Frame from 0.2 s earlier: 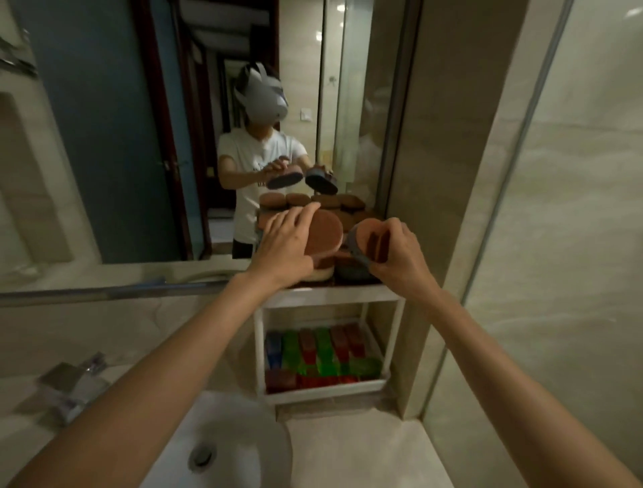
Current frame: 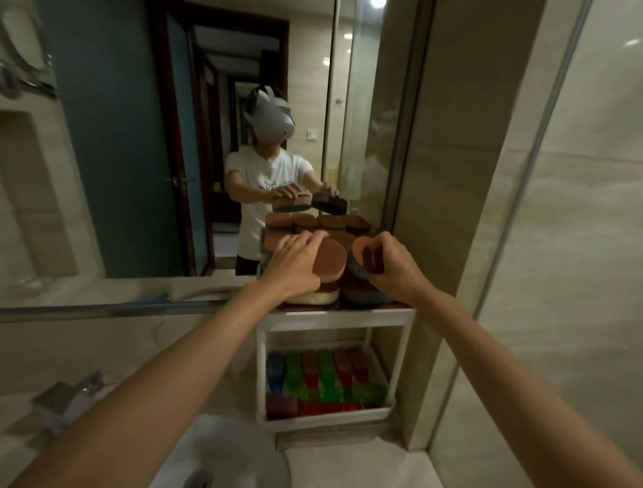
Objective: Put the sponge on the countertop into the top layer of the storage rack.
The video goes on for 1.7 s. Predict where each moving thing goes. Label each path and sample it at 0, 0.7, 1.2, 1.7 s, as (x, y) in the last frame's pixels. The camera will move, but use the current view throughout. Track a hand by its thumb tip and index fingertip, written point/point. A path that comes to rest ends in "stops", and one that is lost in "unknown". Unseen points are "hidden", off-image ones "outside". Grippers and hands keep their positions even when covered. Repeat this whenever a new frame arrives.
brown and dark gray oval sponge: (374, 257) (368, 267) stops
left hand: (315, 275)/(328, 232) (319, 279)/(331, 246) (317, 286)/(341, 256) (334, 275)/(331, 252)
right hand: (369, 276)/(373, 251) (377, 279)/(355, 260) (362, 282)/(346, 255) (371, 285)/(346, 255)

